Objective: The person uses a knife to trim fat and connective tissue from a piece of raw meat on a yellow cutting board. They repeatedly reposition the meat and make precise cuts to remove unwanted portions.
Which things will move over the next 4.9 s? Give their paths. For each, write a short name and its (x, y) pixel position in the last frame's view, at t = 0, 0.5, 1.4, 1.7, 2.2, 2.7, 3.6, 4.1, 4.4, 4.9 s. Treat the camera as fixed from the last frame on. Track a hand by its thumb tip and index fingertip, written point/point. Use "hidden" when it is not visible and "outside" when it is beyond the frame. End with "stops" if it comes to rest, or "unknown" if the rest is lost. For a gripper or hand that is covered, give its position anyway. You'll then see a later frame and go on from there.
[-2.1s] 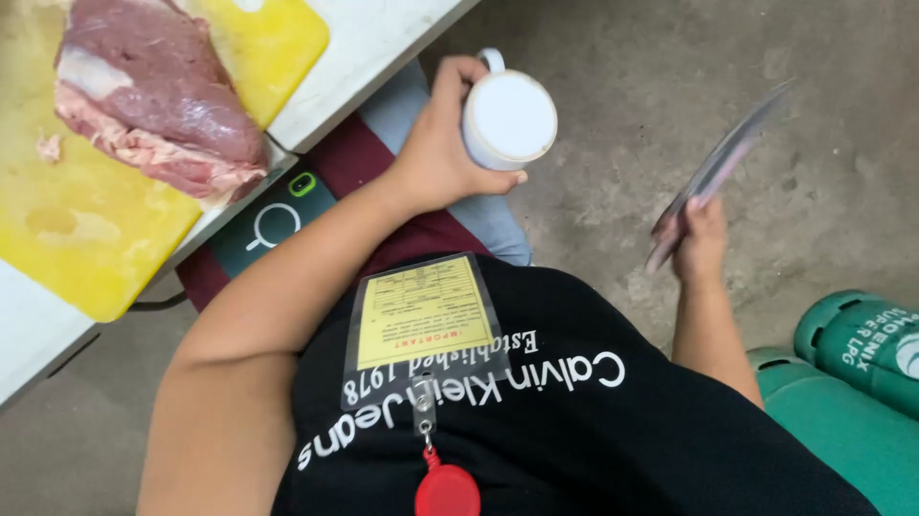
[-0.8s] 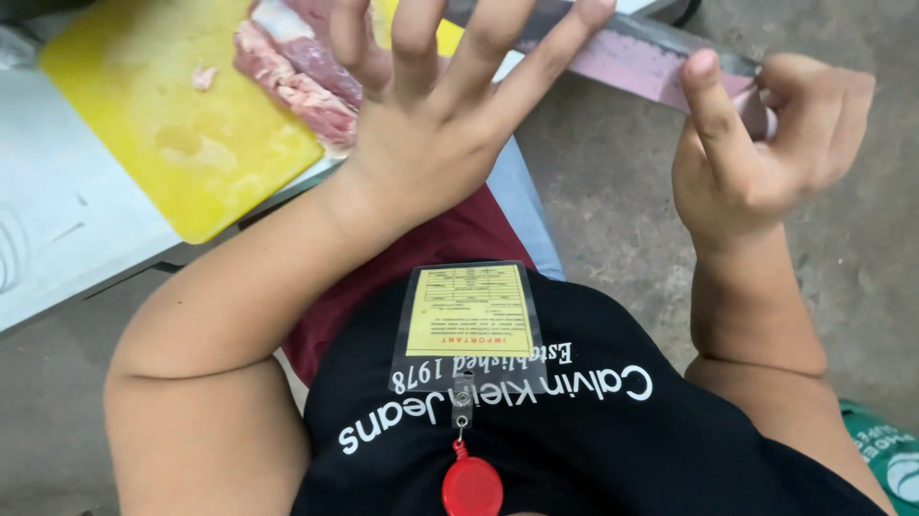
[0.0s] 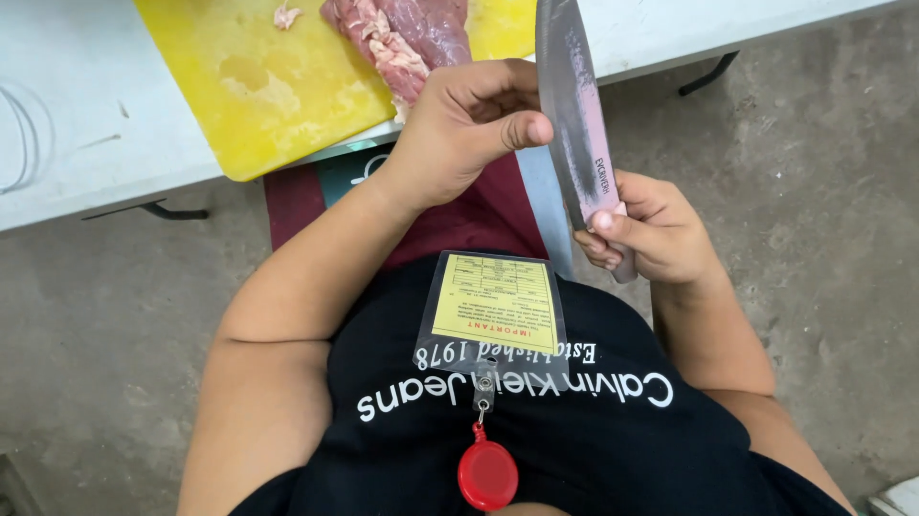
pink-handled kitchen knife: (586, 151) (581, 160) (603, 87) (598, 112) (648, 162) (657, 103) (642, 143) (624, 140) (696, 149) (642, 136)
large piece of raw meat: (409, 32) (409, 32) (559, 35) (573, 41) (574, 35) (572, 53) (576, 56) (583, 47) (584, 49) (571, 57)
left hand: (552, 132)/(569, 96) (529, 134)/(543, 105) (529, 33)/(531, 44) (509, 29)/(534, 59) (502, 53)/(529, 70) (523, 32)/(532, 15) (512, 33)/(508, 40) (511, 24)/(506, 32) (502, 33)/(511, 27) (529, 39)/(513, 42)
right hand: (599, 220)/(588, 224) (601, 229)/(592, 235) (627, 144)/(612, 118) (636, 172)/(612, 137) (705, 242)/(681, 188) (673, 186)/(702, 64) (703, 223)/(675, 120) (697, 232)/(660, 137) (757, 235)/(739, 110) (689, 235)/(680, 122)

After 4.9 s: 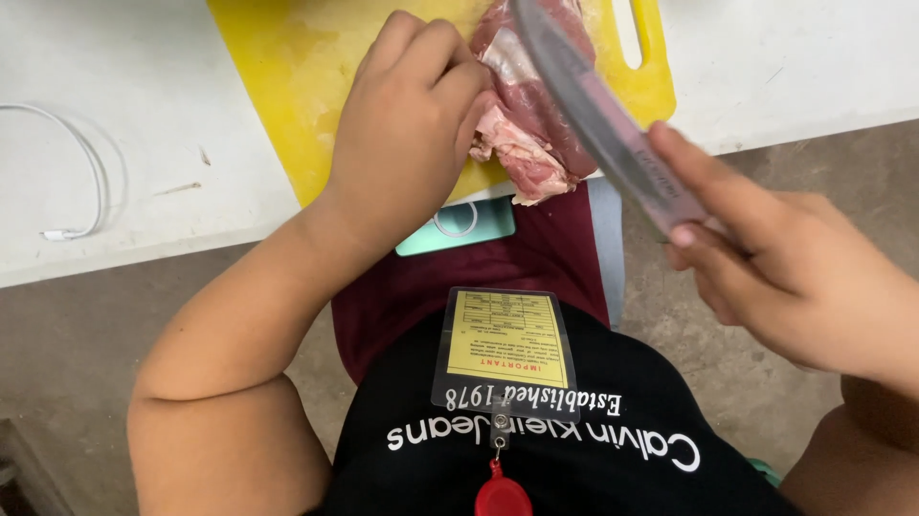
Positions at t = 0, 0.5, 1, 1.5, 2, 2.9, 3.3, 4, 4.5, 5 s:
pink-handled kitchen knife: (625, 155) (562, 140) (616, 148) (582, 166) (751, 100) (669, 137) (777, 105) (625, 134) (740, 112) (769, 103)
large piece of raw meat: (528, 97) (539, 90) (528, 98) (528, 98) (556, 101) (578, 104) (560, 111) (534, 68) (552, 38) (496, 69)
left hand: (486, 85)/(468, 94) (485, 96)/(474, 96) (467, 92)/(462, 104) (451, 99)/(452, 115) (518, 100)/(537, 78) (527, 75)/(510, 73) (536, 146)/(482, 29) (540, 68)/outside (518, 125)/outside (450, 132)/outside
right hand: (693, 252)/(663, 136) (634, 227)/(592, 124) (695, 230)/(651, 118) (671, 249)/(610, 154) (788, 207)/(800, 104) (732, 125)/(657, 137) (774, 193)/(786, 155) (617, 220)/(617, 180) (692, 201)/(712, 170) (721, 188)/(742, 158)

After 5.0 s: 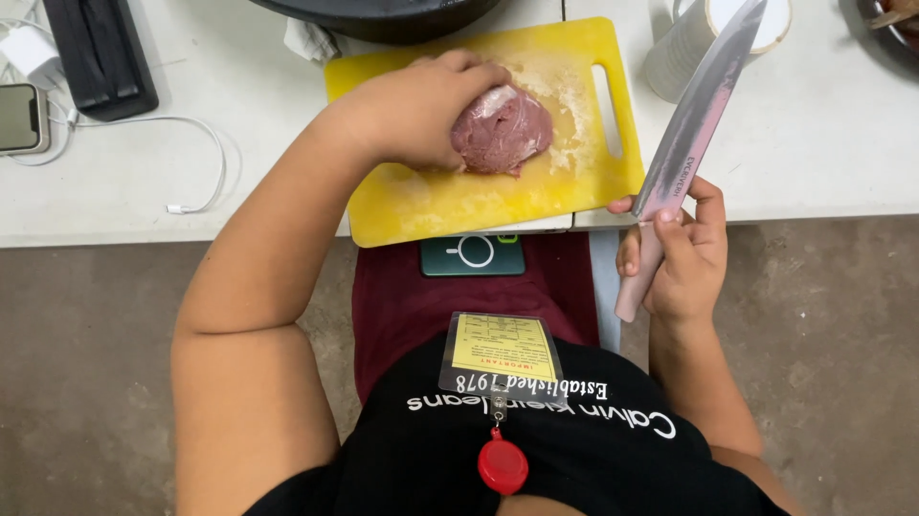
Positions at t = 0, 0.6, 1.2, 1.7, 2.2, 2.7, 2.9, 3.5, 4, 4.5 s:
pink-handled kitchen knife: (682, 151) (671, 157) (594, 170) (563, 170) (567, 174) (550, 170) (548, 165) (549, 160) (533, 154) (555, 172)
left hand: (461, 167)/(508, 77) (494, 109)/(496, 119) (508, 95)/(498, 91) (484, 94)/(493, 92) (465, 107)/(485, 95) (481, 99)/(485, 109) (481, 101)/(499, 94) (496, 93)/(475, 94) (487, 108)/(480, 94) (473, 114)/(470, 94)
right hand: (661, 211)/(673, 190) (663, 219)/(669, 189) (614, 222)/(615, 153) (580, 223)/(583, 156) (582, 229)/(586, 164) (565, 220)/(569, 158) (563, 215)/(567, 154) (561, 212)/(569, 150) (549, 203)/(552, 144) (576, 227)/(576, 165)

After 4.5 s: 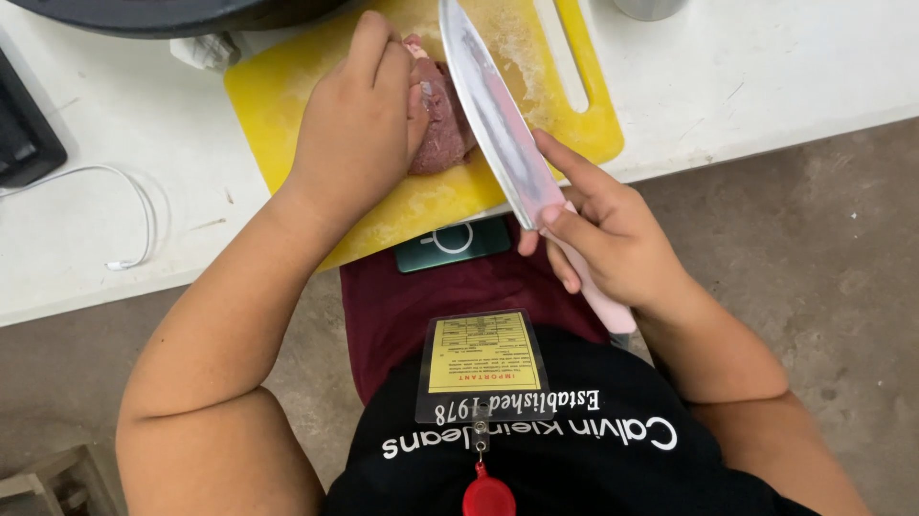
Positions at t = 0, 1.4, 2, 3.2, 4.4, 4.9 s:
pink-handled kitchen knife: (514, 151) (489, 145) (532, 137) (495, 180) (542, 143) (533, 149)
large piece of raw meat: (437, 118) (432, 115) (440, 112) (432, 124) (450, 130) (446, 138)
left hand: (410, 95)/(398, 73) (402, 91)/(393, 83) (403, 101)/(425, 52) (401, 103)/(395, 106) stops
right hand: (549, 213)/(540, 135) (523, 194)/(512, 120) (567, 201)/(558, 118) (543, 237)/(517, 168) (580, 200)/(567, 121) (572, 203)/(552, 126)

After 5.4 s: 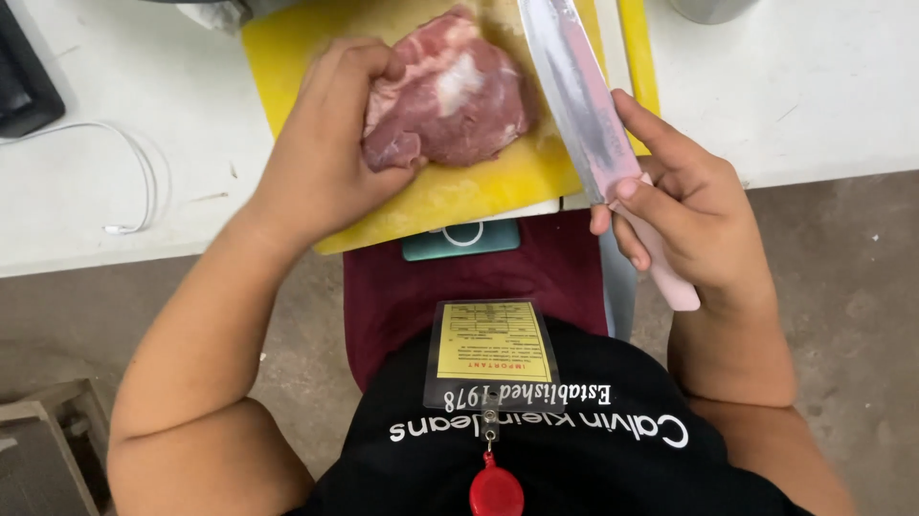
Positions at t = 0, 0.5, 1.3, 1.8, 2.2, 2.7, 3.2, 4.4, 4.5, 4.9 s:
pink-handled kitchen knife: (592, 126) (596, 137) (542, 141) (543, 147) (538, 142) (532, 144) (531, 149) (531, 148) (532, 141) (533, 132)
large piece of raw meat: (448, 95) (487, 94) (463, 50) (489, 95) (492, 106) (495, 110) (499, 99) (489, 64) stops
left hand: (409, 154)/(398, 74) (454, 76)/(456, 90) (466, 93)/(459, 93) (465, 87)/(456, 104) (478, 81)/(473, 105) (480, 86)/(467, 115) (486, 76)/(473, 103) (495, 83)/(483, 108) (498, 82)/(487, 106) (499, 86)/(498, 100)
right hand: (623, 187)/(617, 97) (606, 196)/(630, 111) (551, 195)/(569, 125) (549, 198)/(571, 132) (544, 190)/(565, 117) (535, 188)/(563, 118) (531, 194)/(558, 124) (527, 195)/(558, 131) (526, 185)/(559, 122) (524, 176)/(559, 110)

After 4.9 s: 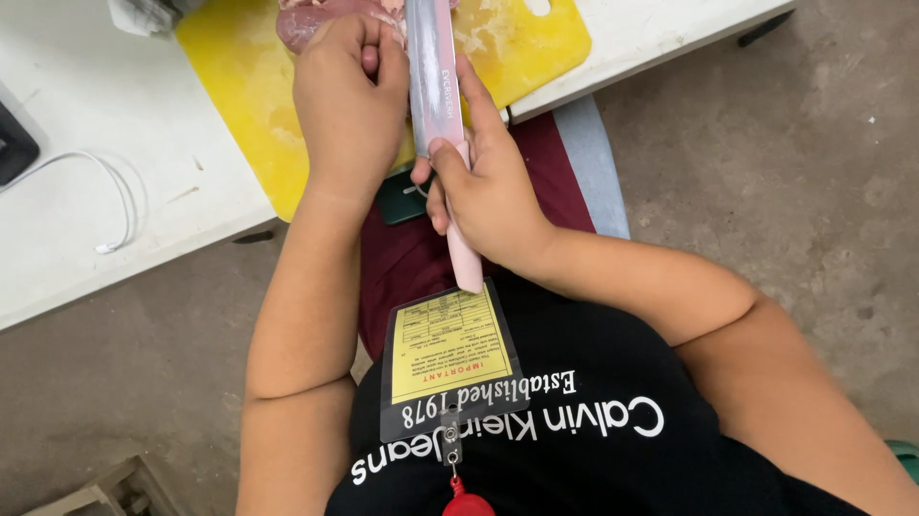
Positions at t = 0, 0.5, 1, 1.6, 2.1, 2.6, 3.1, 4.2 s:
pink-handled kitchen knife: (437, 90) (460, 81) (442, 101) (434, 99) (435, 73) (428, 97) (427, 65) (425, 79)
large piece of raw meat: (366, 13) (396, 44) (396, 67) (392, 65) (399, 63) (392, 64) (393, 62) (379, 62)
left hand: (384, 40)/(389, 57) (355, 39)/(354, 71) (362, 37)/(347, 55) (377, 30)/(348, 71) (379, 27)/(361, 71) (373, 19)/(351, 68) (375, 18)/(350, 67) (359, 19)/(334, 67)
right hand: (440, 146)/(462, 54) (461, 136)/(488, 51) (449, 157)/(472, 67) (445, 155)/(459, 63) (441, 125)/(463, 26) (437, 157)/(455, 64) (434, 117)/(458, 19) (430, 134)/(456, 37)

